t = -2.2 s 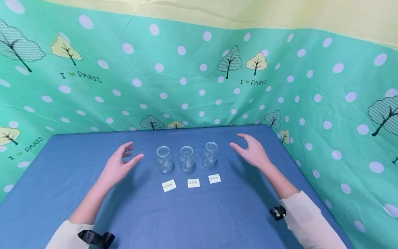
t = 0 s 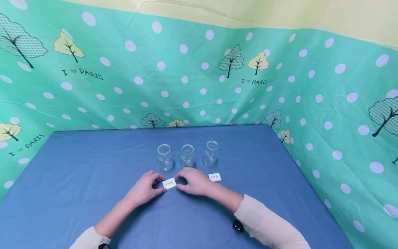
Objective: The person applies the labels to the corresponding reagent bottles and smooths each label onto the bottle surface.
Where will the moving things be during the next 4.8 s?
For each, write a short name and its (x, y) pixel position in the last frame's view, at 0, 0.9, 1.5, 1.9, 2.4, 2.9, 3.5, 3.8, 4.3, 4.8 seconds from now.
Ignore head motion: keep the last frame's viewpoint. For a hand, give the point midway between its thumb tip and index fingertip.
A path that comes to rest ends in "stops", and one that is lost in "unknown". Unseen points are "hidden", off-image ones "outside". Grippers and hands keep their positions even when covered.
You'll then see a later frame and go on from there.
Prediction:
white handwritten sticker label: (169, 183) (169, 185) (169, 183) (171, 180) (173, 180) (174, 175) (175, 175) (174, 180) (174, 180) (179, 178)
left hand: (162, 187) (162, 188) (161, 185) (162, 186) (163, 187) (163, 183) (168, 183) stops

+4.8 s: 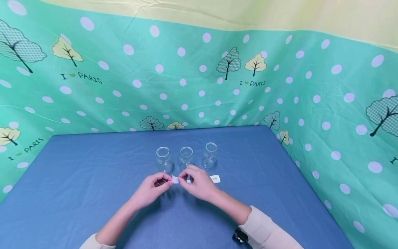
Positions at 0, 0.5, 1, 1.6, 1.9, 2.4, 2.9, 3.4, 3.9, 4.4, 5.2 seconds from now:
white handwritten sticker label: (178, 180) (180, 172) (184, 169) (186, 169) (186, 170) (186, 171) (186, 172) (185, 173) (185, 174) (183, 176) (179, 175)
blank white backing paper: (174, 180) (175, 177) (173, 176) (170, 181) (169, 183) (166, 186) (165, 188) (164, 190) stops
left hand: (169, 185) (167, 183) (164, 184) (164, 186) (163, 188) (157, 192) (155, 195) (154, 197) (156, 190) (170, 182) (173, 178)
right hand: (176, 181) (183, 174) (188, 170) stops

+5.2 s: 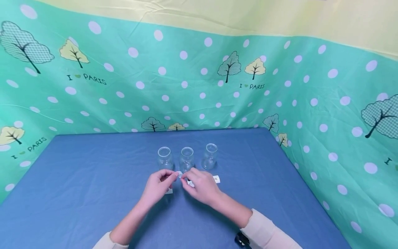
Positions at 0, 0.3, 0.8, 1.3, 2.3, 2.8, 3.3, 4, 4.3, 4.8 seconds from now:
white handwritten sticker label: (180, 174) (181, 173) (180, 174) (179, 174) (169, 173) (166, 171) (165, 170) (165, 168) stops
left hand: (174, 177) (174, 177) (172, 177) (170, 177) (161, 176) (158, 173) (156, 172) stops
right hand: (179, 181) (179, 182) (180, 181) (182, 174) (172, 175) (169, 172) (167, 171) (168, 169) stops

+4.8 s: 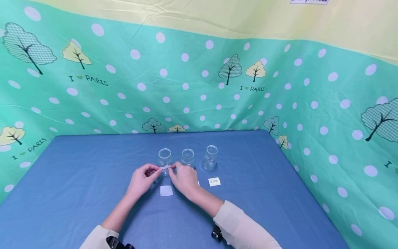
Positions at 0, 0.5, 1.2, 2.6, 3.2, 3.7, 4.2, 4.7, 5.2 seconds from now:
left hand: (157, 171) (155, 164) (157, 164) (157, 165) (155, 163) (155, 163) (151, 165) (160, 175) (178, 183)
right hand: (167, 169) (168, 167) (169, 165) (168, 166) (169, 166) (169, 166) (172, 173) (181, 179) (194, 183)

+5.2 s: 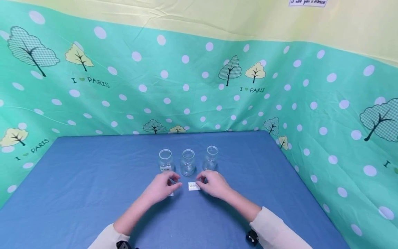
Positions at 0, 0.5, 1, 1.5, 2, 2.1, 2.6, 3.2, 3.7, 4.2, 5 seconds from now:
white handwritten sticker label: (194, 186) (194, 186) (194, 186) (195, 180) (195, 178) (195, 177) (193, 174) (192, 178) stops
left hand: (178, 183) (186, 188) (187, 188) (187, 183) (188, 183) (188, 183) (186, 181) (190, 183) stops

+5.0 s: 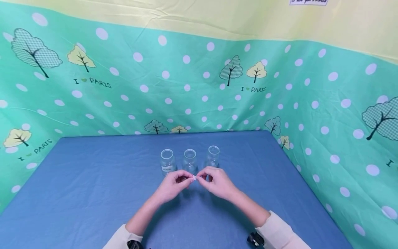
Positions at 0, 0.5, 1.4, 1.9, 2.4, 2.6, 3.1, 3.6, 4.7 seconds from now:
white handwritten sticker label: (195, 178) (199, 172) (208, 166) (207, 166) (207, 168) (206, 168) (205, 168) (201, 171) (197, 172)
blank white backing paper: hidden (196, 176) (200, 179) (202, 184) (200, 187) stops
left hand: (191, 181) (189, 182) (193, 186) (196, 190) (191, 194) (190, 195) (189, 187) (194, 176) (192, 176)
right hand: (194, 180) (201, 173) (212, 165) (211, 166) (210, 167) (210, 167) (208, 168) (203, 171) (195, 179)

